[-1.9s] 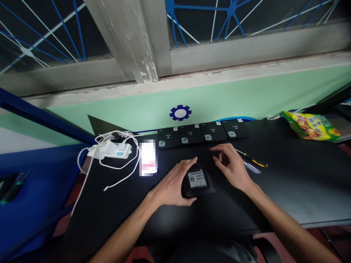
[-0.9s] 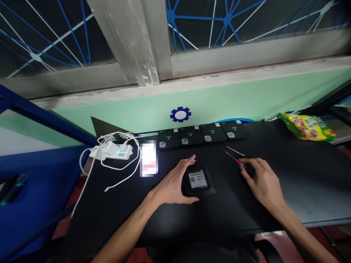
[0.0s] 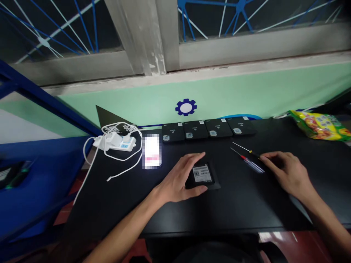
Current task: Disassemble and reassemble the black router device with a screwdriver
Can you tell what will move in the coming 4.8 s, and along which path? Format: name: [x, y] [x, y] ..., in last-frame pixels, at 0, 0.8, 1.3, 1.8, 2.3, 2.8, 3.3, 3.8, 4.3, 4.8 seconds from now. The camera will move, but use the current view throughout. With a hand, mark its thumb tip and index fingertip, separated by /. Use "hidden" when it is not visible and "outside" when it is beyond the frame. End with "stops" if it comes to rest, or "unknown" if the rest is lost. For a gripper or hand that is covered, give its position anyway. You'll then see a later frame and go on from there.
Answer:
yellow and black screwdriver: [254, 154] [248, 127] [236, 122] [231, 119] [226, 98] [221, 104] [224, 111] [222, 113] stops
left hand: [209, 190]/[207, 154] [209, 188]/[208, 157] [210, 205]/[208, 156] [204, 193]/[202, 152] [203, 192]/[203, 153] [203, 192]/[204, 153] [203, 191]/[204, 154] [203, 186]/[205, 155] stops
right hand: [262, 157]/[262, 158] [249, 118]/[244, 126] [239, 117]/[240, 134] [237, 121]/[236, 140] [234, 126]/[231, 146] [228, 132]/[225, 150] [223, 136]/[219, 150] [220, 141]/[216, 146] [219, 137]/[216, 147] [219, 137]/[215, 147]

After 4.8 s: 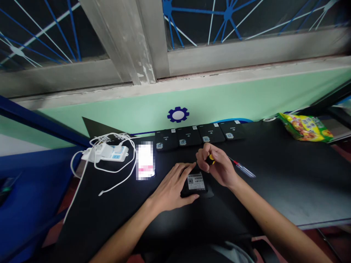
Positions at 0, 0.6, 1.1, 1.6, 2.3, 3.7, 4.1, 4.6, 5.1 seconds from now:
left hand: [197, 196]/[199, 166] [197, 196]/[200, 168] [197, 196]/[199, 168] [198, 198]/[200, 168] [200, 195]/[200, 168] [191, 179]/[192, 166] [191, 179]/[194, 167] stops
right hand: [211, 151]/[208, 160] [211, 152]/[208, 161] [212, 148]/[207, 167] [213, 147]/[208, 168] [214, 155]/[210, 166] [215, 160]/[210, 157] [214, 152]/[209, 168] [214, 155]/[210, 161] [214, 158]/[209, 158]

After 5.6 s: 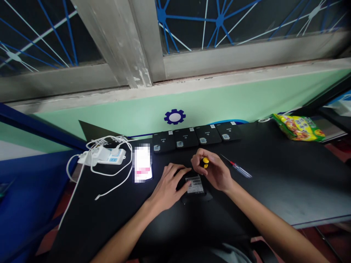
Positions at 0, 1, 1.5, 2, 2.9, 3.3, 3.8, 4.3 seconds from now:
right hand: [207, 155]/[199, 165] [207, 162]/[203, 164] [208, 163]/[203, 163] [211, 157]/[204, 168] [211, 159]/[208, 165] [212, 154]/[209, 172] [211, 155]/[205, 166] [210, 150]/[209, 174]

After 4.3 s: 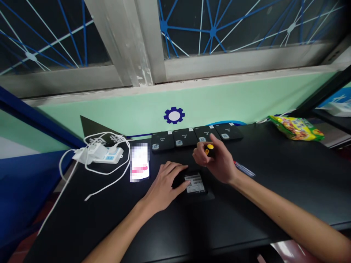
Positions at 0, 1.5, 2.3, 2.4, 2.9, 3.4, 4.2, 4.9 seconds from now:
right hand: [208, 136]/[208, 162] [201, 138]/[197, 158] [204, 144]/[198, 159] [204, 145]/[196, 152] [201, 138]/[204, 157] [206, 140]/[207, 157] [203, 135]/[205, 152] [204, 147]/[201, 147]

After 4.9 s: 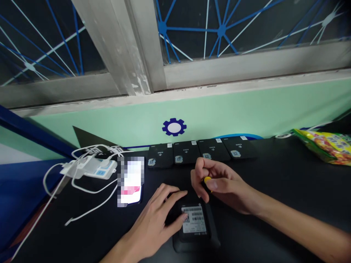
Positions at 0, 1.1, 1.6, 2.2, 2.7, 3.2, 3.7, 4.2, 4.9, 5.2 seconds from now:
yellow and black screwdriver: [207, 183] [207, 188] [203, 185] [206, 192] [209, 194] [218, 188] [211, 190] [212, 193] stops
right hand: [206, 184]/[202, 181] [202, 169]/[203, 207] [201, 168]/[195, 194] [206, 186]/[203, 196] [203, 175]/[211, 215] [210, 167]/[220, 208] [217, 190]/[209, 193] [211, 184]/[207, 195] [207, 182]/[210, 205] [205, 175]/[211, 213]

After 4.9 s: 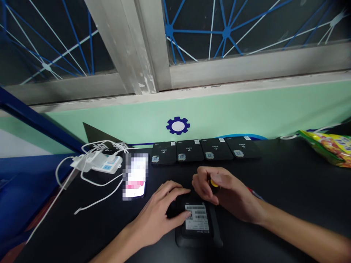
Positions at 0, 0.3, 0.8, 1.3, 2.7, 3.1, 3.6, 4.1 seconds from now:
yellow and black screwdriver: [213, 186] [212, 186] [218, 181] [211, 186] [208, 188] [207, 189] [209, 184] [209, 186]
right hand: [209, 176]/[212, 198] [208, 169]/[212, 205] [217, 161]/[220, 202] [212, 179]/[209, 190] [210, 185]/[204, 186] [203, 177]/[199, 190] [211, 178]/[206, 183] [208, 169]/[207, 198]

